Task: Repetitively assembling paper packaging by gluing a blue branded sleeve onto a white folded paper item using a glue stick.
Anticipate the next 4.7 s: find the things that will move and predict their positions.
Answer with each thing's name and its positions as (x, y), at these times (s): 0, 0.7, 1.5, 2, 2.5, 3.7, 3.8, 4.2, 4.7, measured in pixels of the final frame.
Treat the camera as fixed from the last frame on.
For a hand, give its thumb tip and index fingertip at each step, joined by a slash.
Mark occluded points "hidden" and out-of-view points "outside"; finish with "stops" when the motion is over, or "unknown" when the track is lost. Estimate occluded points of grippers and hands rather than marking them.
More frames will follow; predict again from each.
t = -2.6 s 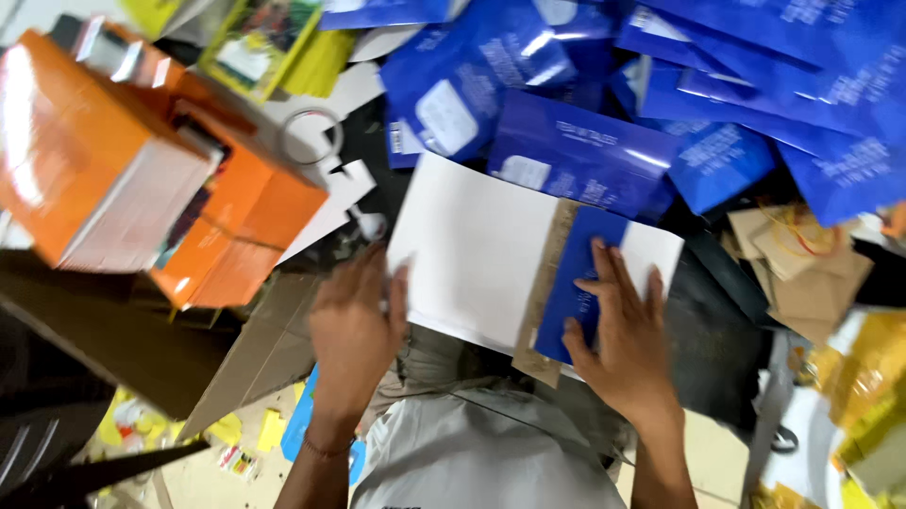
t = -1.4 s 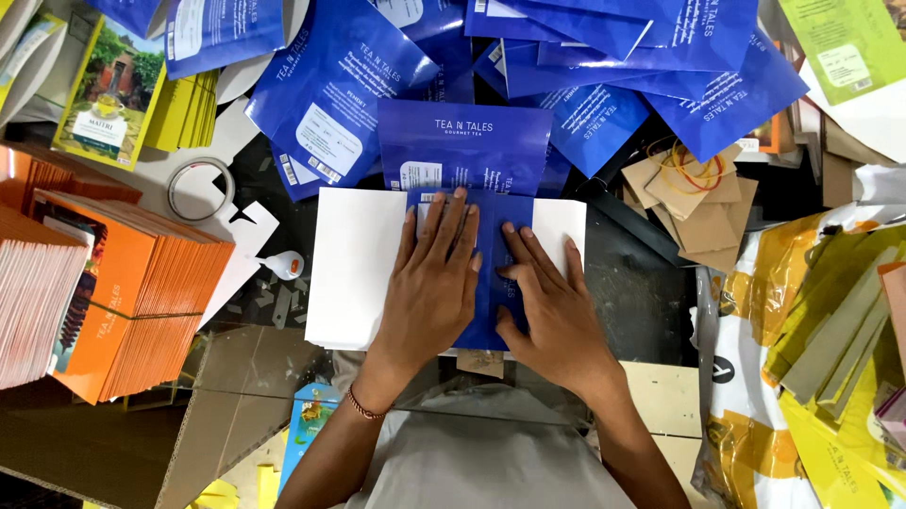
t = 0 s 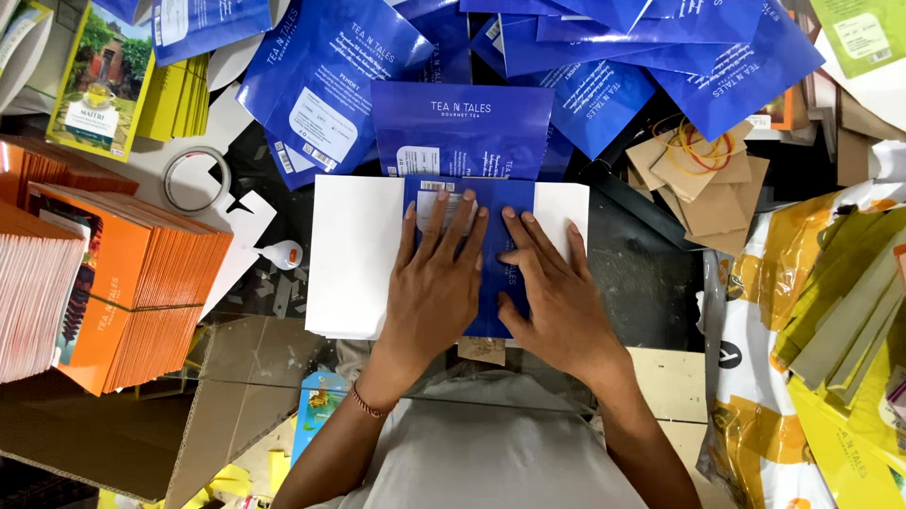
left hand: (476, 255)/(487, 211) (478, 343)/(487, 298) (476, 343)/(482, 305) (481, 252)/(490, 223) (485, 222)/(492, 187) (453, 341)/(450, 323) (428, 316)/(411, 283) (420, 293)/(393, 253) (418, 298)/(416, 271)
right hand: (502, 293)/(500, 265) (501, 297)/(501, 265) (501, 296)/(502, 264) (500, 296)/(501, 266) (500, 297)/(502, 268) (502, 300)/(502, 265) (507, 304)/(506, 277) (493, 391)/(491, 400) (493, 385)/(504, 416)

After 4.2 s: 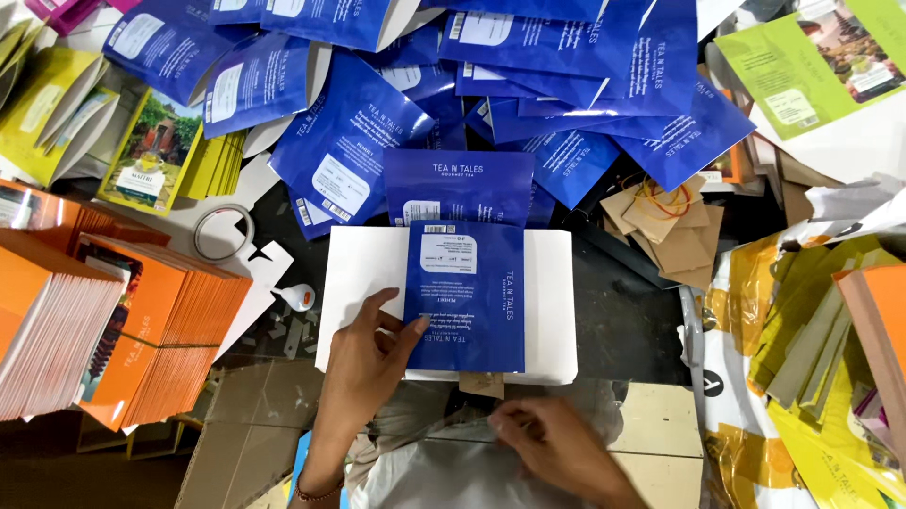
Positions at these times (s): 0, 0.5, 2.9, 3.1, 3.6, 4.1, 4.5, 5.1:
blue Tea N Tales paper sleeve: (464, 297) (468, 296) outside outside outside hidden hidden hidden
brown cardboard strip: (481, 383) (481, 393) hidden (492, 315) (478, 310) (470, 300) stops
left hand: (421, 323)/(398, 289) (419, 328)/(418, 305) outside (335, 124)/(310, 100) (463, 314)/(460, 276) (471, 306)/(470, 271) (477, 312)/(480, 267) (479, 315)/(482, 268)
right hand: (490, 420)/(489, 432) (490, 413)/(502, 444) unknown

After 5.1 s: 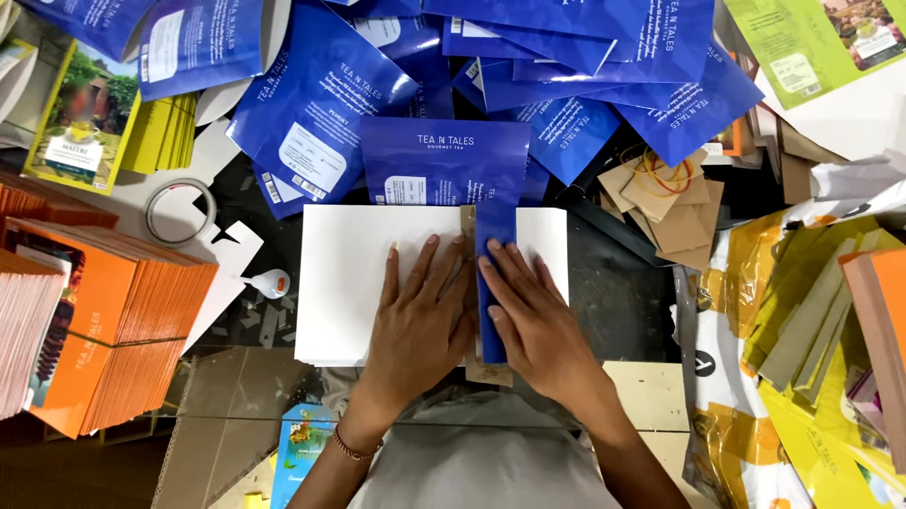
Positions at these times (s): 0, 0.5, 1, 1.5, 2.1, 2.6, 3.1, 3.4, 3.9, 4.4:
small white glue bottle: (270, 283) (270, 283) (270, 283) (263, 285) (288, 313) (397, 347) (400, 341) (398, 331) (404, 280) (404, 318)
left hand: (474, 308)/(478, 257) (460, 305)/(462, 255) (440, 303)/(440, 254) (279, 295)/(240, 277) (301, 316)/(276, 288) (416, 345)/(428, 339) (421, 335)/(424, 331) (420, 323)/(423, 316) (423, 276)/(423, 271) (429, 309)/(428, 311)
right hand: (496, 306)/(478, 259) (490, 306)/(472, 257) (485, 309)/(468, 260) (486, 314)/(471, 259) (489, 336)/(475, 277) (484, 333)/(479, 271) (485, 331)/(489, 299) stops

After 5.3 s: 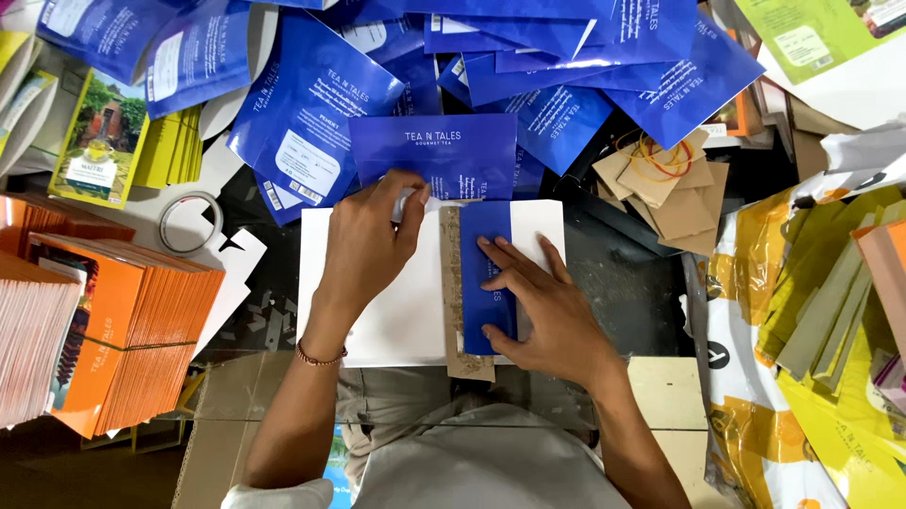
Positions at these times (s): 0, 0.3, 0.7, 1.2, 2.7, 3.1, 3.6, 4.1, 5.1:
blue Tea N Tales paper sleeve: (419, 283) (422, 283) (411, 283) (401, 285) (403, 288) (403, 285) (410, 283) (418, 279) (451, 277)
small white glue bottle: (402, 206) (332, 212) (247, 297) (266, 303) (232, 208) (230, 209) (240, 211) stops
left hand: (419, 192)/(423, 193) (331, 217)/(338, 190) (261, 294)/(241, 287) (273, 305)/(236, 283) (223, 218)/(219, 206) (225, 234)/(198, 206) (313, 290)/(293, 306) (323, 253)/(360, 211) (457, 273)/(464, 227)

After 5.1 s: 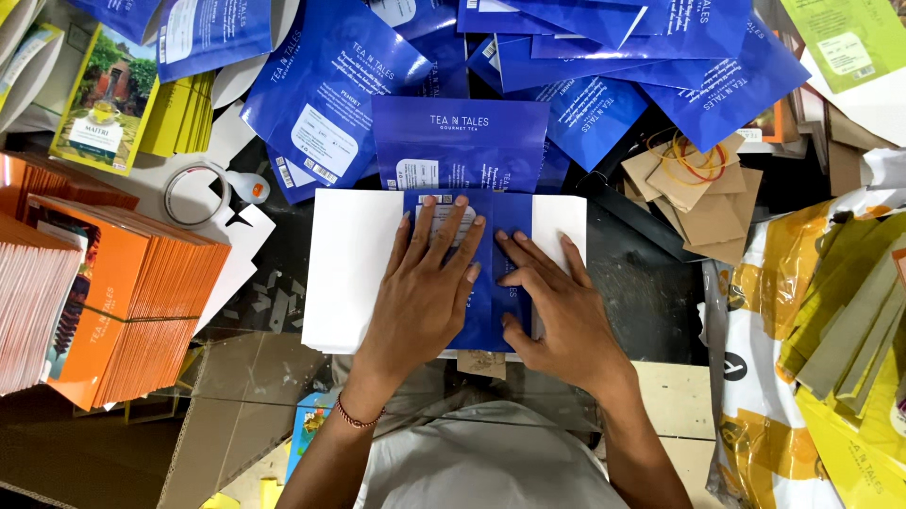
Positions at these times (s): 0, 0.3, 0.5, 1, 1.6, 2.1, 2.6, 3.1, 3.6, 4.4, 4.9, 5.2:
left hand: (475, 267)/(485, 219) (477, 269)/(489, 223) (476, 269)/(489, 225) (476, 270)/(489, 228) (476, 263)/(488, 222) (473, 236)/(490, 193) (468, 262)/(488, 229) (460, 303)/(487, 275) (472, 341)/(487, 308) (472, 350)/(487, 321) (471, 312)/(488, 275) (472, 299)/(490, 257)
right hand: (504, 317)/(498, 289) (505, 315)/(498, 287) (505, 315)/(497, 287) (505, 313)/(497, 287) (505, 316)/(499, 290) (506, 315)/(499, 290) (509, 315)/(501, 288) (508, 315)/(502, 284) (510, 314)/(506, 281) (508, 313)/(505, 284) (510, 315)/(505, 240) (511, 315)/(506, 269)

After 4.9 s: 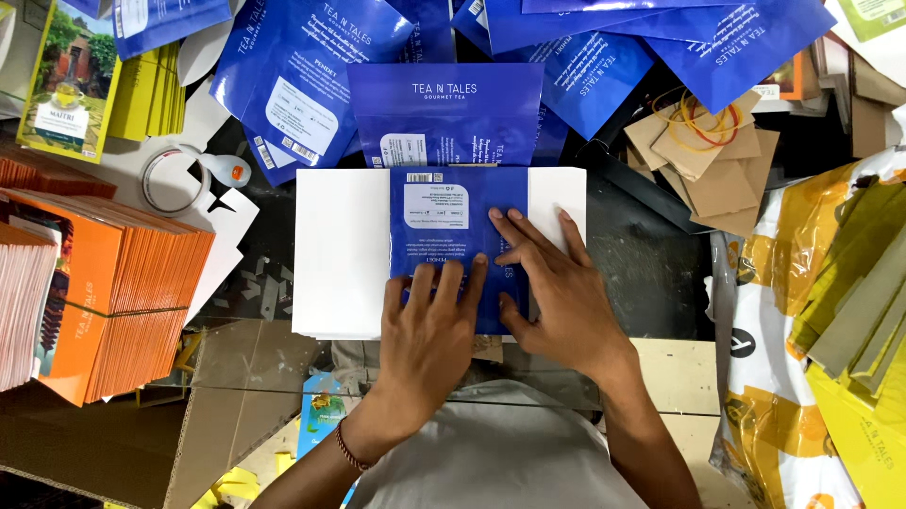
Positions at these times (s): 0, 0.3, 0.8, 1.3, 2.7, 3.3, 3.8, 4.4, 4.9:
brown cardboard strip: (487, 348) (487, 348) (487, 348) (487, 348) (474, 349) (490, 354) (472, 352) (484, 356) (537, 394)
left hand: (463, 294)/(479, 255) (463, 281)/(481, 237) (463, 335)/(475, 299) (432, 350)/(452, 318) (417, 338)/(412, 287) (413, 340)/(409, 290) (442, 339)/(428, 297) (437, 341)/(422, 293) (401, 326)/(389, 277)
right hand: (503, 296)/(495, 218) (505, 297)/(498, 249) (502, 294)/(498, 249) (501, 295)/(494, 248) (495, 364)/(487, 363) (518, 366)/(500, 365) (480, 359)/(496, 352) (494, 356)/(495, 360) (624, 411)/(625, 396)

